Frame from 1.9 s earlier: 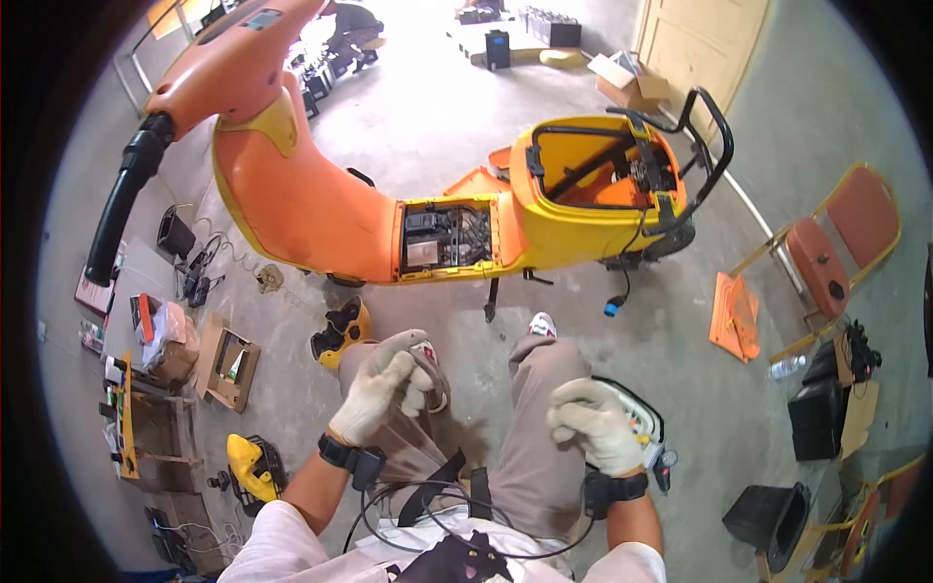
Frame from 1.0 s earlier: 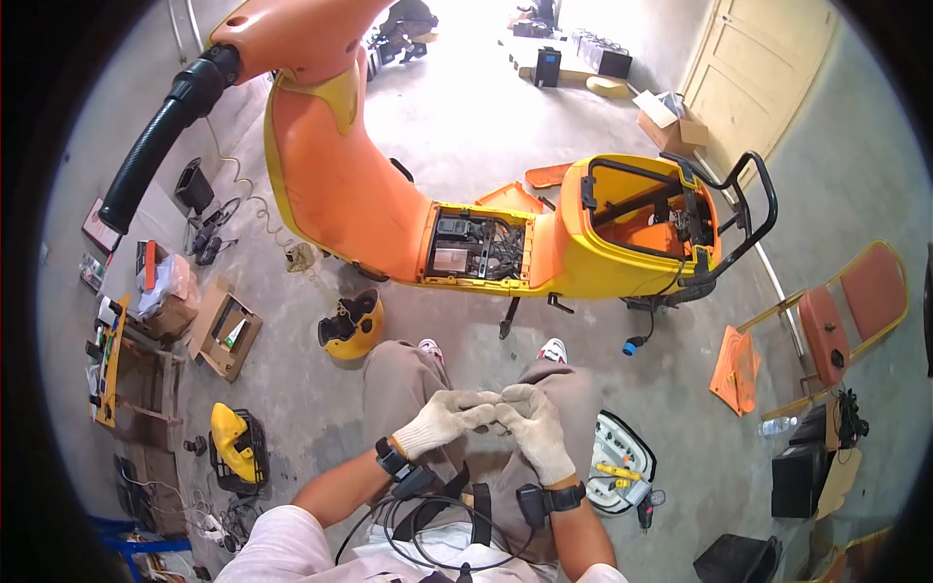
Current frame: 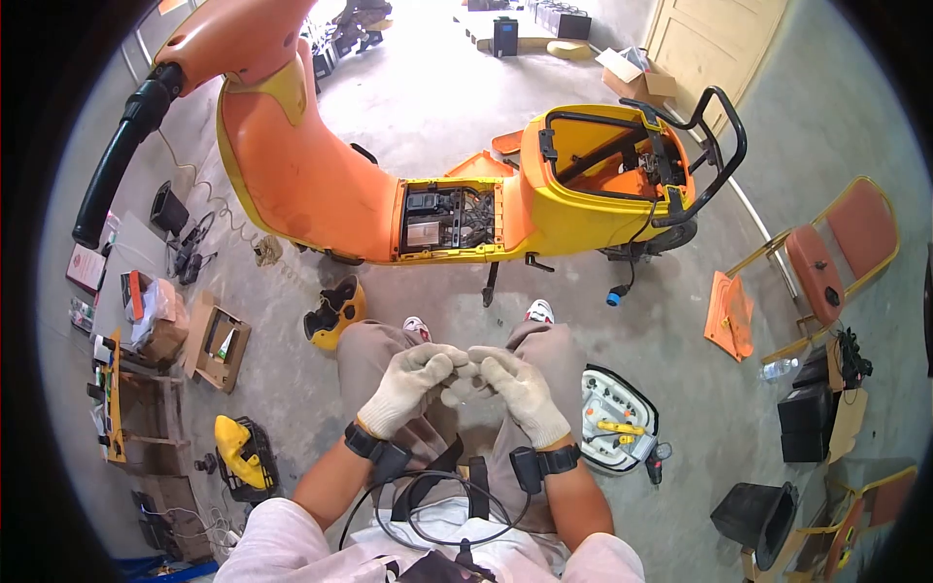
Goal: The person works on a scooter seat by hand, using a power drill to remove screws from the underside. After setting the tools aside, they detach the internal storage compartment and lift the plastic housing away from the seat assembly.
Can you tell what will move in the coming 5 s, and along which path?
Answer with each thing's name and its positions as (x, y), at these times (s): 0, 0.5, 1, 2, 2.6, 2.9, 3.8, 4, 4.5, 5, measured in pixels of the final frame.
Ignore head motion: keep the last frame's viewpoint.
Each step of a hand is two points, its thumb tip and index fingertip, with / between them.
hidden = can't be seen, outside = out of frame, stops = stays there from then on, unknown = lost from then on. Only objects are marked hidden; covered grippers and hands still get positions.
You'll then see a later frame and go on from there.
yellow utility knife: (621, 429) (621, 429) (621, 429) (621, 429) (621, 429) (621, 429) (618, 434) (593, 432) (586, 429) (586, 429)
left hand: (445, 358)/(456, 357) (462, 376)/(471, 385) (459, 380)/(474, 389) (353, 331)/(364, 328) (363, 329)/(370, 326) (359, 330)/(365, 328) (340, 325)/(348, 320) (349, 322)/(357, 318) (346, 323)/(352, 319) (340, 325)/(346, 318)
right hand: (486, 364)/(474, 355) (471, 381)/(456, 371) (488, 363)/(478, 358) (513, 354)/(500, 350) (612, 470)/(609, 466) (599, 451)/(590, 454) (610, 432)/(605, 440) (587, 434)/(584, 440) (592, 432)/(594, 439) (597, 438)/(612, 439)

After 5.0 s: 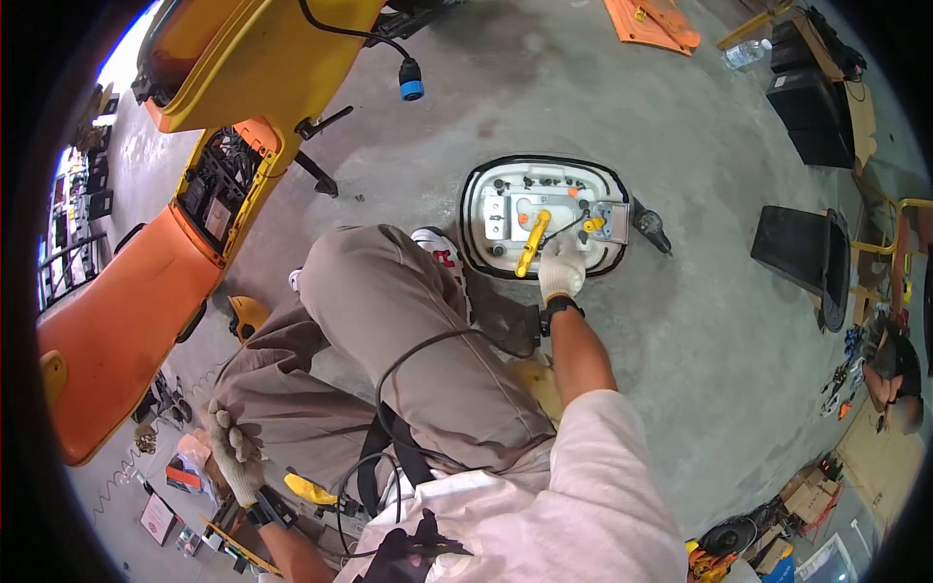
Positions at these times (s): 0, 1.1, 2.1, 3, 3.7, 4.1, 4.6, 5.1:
left hand: (214, 415)/(214, 401) (215, 415)/(214, 398) (215, 429)/(215, 410) (212, 416)/(214, 397) (214, 421)/(220, 401) (217, 426)/(223, 407) (220, 425)/(233, 412) (241, 429)/(244, 416)
right hand: (555, 243)/(575, 231) (512, 241)/(516, 239) (589, 256)/(593, 255) (578, 240)/(570, 244) (582, 280)/(568, 281) (576, 279)/(574, 282) (527, 267)/(521, 275) (531, 268)/(530, 277)

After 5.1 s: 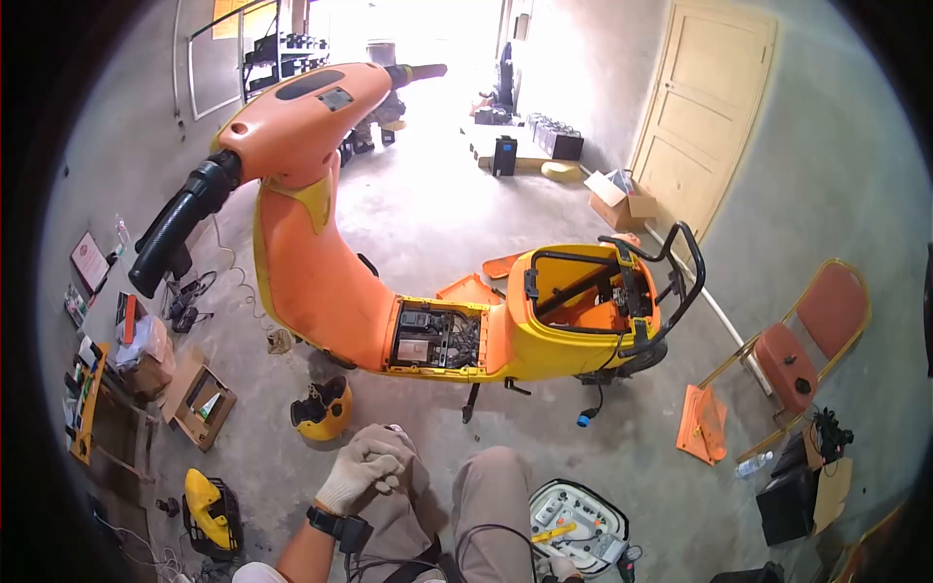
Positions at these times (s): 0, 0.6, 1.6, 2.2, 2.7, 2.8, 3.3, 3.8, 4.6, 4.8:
small screwdriver bit with yellow collar: hidden hidden hidden (489, 518) (471, 505) (474, 505) (483, 511) (494, 518) stops
left hand: (392, 461)/(397, 458) (417, 461)/(422, 463) (447, 483)/(459, 475) (470, 491)/(474, 485) (468, 491)/(475, 491) (465, 490)/(472, 488) (458, 498)/(465, 494) (479, 523)/(488, 510) (482, 520)/(487, 509) (485, 525)/(491, 515)
right hand: (548, 548)/(543, 553) (567, 553)/(565, 559) (561, 511)/(546, 512) (509, 502)/(503, 494) (508, 491)/(509, 474) (510, 494)/(505, 481) (495, 501)/(494, 485) (515, 495)/(511, 481) (509, 495)/(511, 480) (504, 499)/(507, 483)

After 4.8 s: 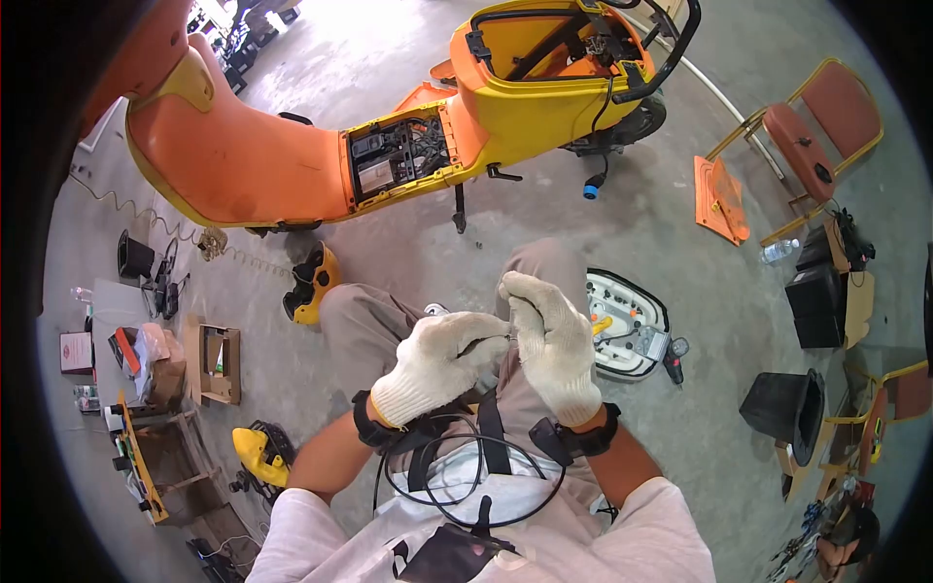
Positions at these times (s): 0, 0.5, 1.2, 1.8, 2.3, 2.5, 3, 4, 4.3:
left hand: (501, 349)/(506, 332) (500, 349)/(503, 333) (488, 352)/(486, 342) (465, 332)/(469, 336) (457, 336)/(459, 341) (462, 338)/(462, 345) (446, 361)/(448, 346) stops
right hand: (516, 305)/(513, 282) (510, 306)/(508, 281) (486, 313)/(487, 294) (490, 319)/(488, 300) (480, 335)/(469, 333) (476, 333)/(470, 330) (456, 337)/(452, 319) (459, 345)/(447, 329) (459, 344)/(448, 328)

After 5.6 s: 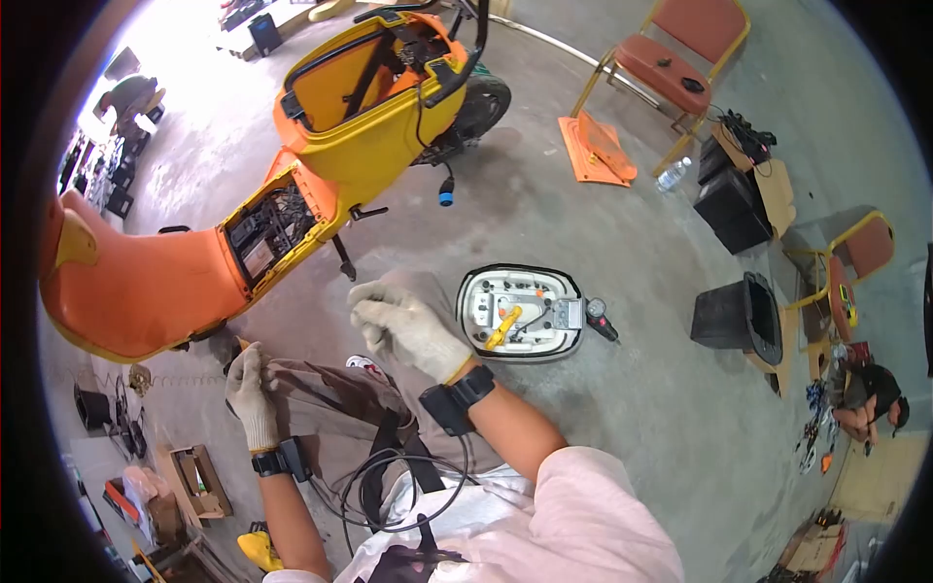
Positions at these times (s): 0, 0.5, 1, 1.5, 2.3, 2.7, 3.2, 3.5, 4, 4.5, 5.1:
left hand: (249, 351)/(255, 346) (254, 351)/(258, 349) (335, 148)/(326, 111) (353, 148)/(343, 111) unknown
right hand: (365, 306)/(357, 299) (365, 319)/(354, 311) (400, 279)/(388, 276) (409, 270)/(401, 270) (479, 126)/(484, 135) (343, 145)/(346, 150) (395, 114)/(397, 123) (286, 395)/(291, 394) (290, 497)/(291, 504) (281, 500)/(282, 506) (88, 330)/(90, 327)

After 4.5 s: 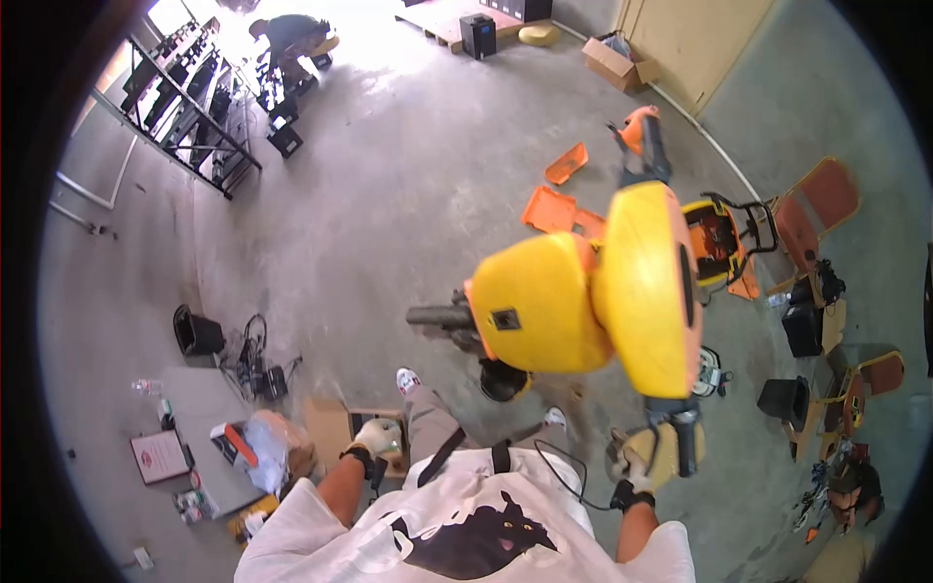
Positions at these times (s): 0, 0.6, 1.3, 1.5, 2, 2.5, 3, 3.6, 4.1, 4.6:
left hand: (398, 431)/(395, 431) (295, 405)/(296, 410) (329, 155)/(329, 161) (391, 122)/(400, 122) (477, 106)/(487, 110) (498, 104)/(510, 108) (551, 109)/(554, 116) (574, 118)/(572, 124) (580, 88)/(576, 92) (577, 89)/(578, 94)
right hand: (626, 452)/(626, 456) (476, 329)/(474, 326) (463, 230)/(461, 231) (465, 191)/(465, 193) (490, 107)/(497, 114) (509, 101)/(517, 110) (560, 115)/(572, 119) (583, 129)/(584, 133) (586, 104)/(586, 108) (587, 90)/(589, 95)

